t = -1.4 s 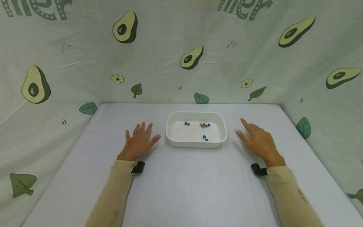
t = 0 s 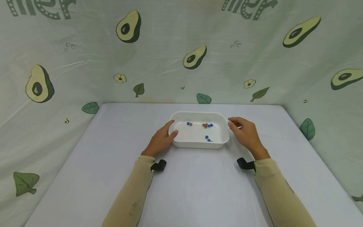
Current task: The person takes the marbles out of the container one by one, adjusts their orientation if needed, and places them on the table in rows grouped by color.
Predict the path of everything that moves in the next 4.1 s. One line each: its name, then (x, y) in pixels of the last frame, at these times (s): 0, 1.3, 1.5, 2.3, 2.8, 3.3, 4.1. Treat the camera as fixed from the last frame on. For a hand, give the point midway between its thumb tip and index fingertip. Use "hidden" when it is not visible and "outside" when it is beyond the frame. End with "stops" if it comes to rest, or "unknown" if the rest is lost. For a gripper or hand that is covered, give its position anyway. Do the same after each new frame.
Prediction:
blue marble: (206, 137) (206, 137) (206, 137) hidden hidden hidden (215, 120)
right hand: (231, 121) (212, 131) (210, 134) (210, 138) (209, 131) (211, 127) (216, 122)

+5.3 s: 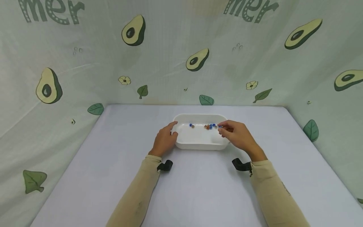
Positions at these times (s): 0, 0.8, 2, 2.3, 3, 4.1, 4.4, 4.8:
blue marble: (221, 127) (207, 138) (184, 160) stops
right hand: (220, 129) (207, 141) (184, 165) (182, 166) (181, 164) (182, 164) (184, 163) (186, 158)

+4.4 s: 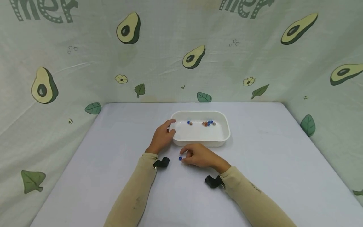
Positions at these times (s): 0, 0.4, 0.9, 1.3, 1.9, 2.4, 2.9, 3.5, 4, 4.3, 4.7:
right hand: (182, 160) (184, 156) (195, 136) (198, 125) (194, 118) (192, 120) (190, 122) (191, 124) stops

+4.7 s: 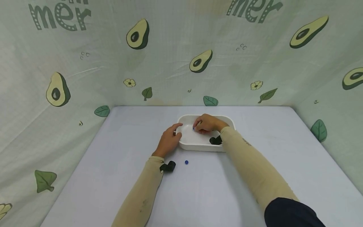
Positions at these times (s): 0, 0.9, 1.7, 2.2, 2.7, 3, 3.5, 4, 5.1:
blue marble: (194, 128) (198, 120) (204, 120) (208, 127) (206, 137) (205, 141) (201, 151) (196, 156) (191, 162)
right hand: (196, 129) (199, 122) (205, 122) (209, 130) (207, 140) (207, 144) (203, 154) (198, 160) (193, 165)

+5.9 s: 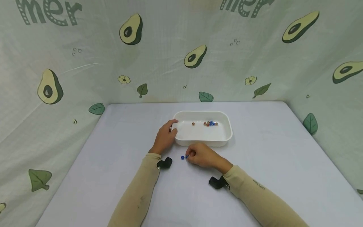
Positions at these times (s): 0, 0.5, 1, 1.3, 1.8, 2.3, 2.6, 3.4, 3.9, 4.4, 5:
right hand: (188, 160) (187, 159) (187, 160) (187, 159) (187, 160) (188, 160) (188, 158) (196, 143) (208, 122) (213, 118) (212, 119)

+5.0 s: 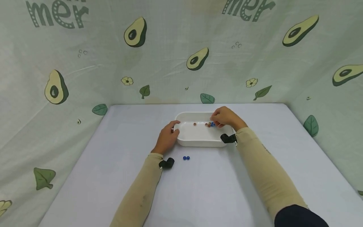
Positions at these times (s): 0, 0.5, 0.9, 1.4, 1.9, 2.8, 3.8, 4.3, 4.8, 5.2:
blue marble: hidden hidden hidden hidden hidden (207, 127) (206, 127) (205, 125) (204, 120) (206, 117)
right hand: (213, 120) (215, 122) (216, 124) (214, 126) (208, 127) (210, 128) (208, 128) (206, 126) (206, 121) (208, 117)

